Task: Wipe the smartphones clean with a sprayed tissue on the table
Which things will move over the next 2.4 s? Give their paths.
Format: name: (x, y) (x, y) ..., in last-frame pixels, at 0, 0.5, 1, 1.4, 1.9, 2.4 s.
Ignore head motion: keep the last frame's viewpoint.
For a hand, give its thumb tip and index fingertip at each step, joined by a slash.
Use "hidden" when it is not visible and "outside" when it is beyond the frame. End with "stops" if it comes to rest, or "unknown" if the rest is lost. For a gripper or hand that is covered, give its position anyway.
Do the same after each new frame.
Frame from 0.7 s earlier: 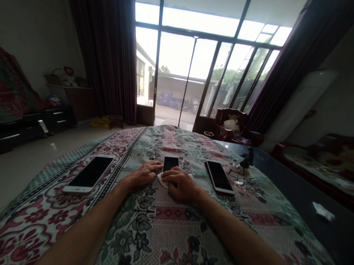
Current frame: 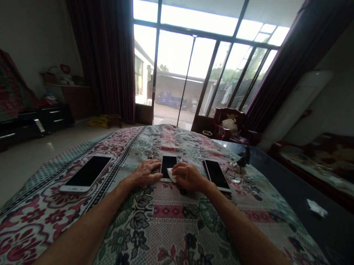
white tissue: (171, 174) (179, 163) (174, 163) (166, 167) (169, 164) (175, 162)
right hand: (178, 177)/(171, 178) (182, 165)/(176, 165) (177, 166)/(171, 167) (168, 171)/(164, 174) (173, 168)/(168, 168) (178, 165)/(171, 165)

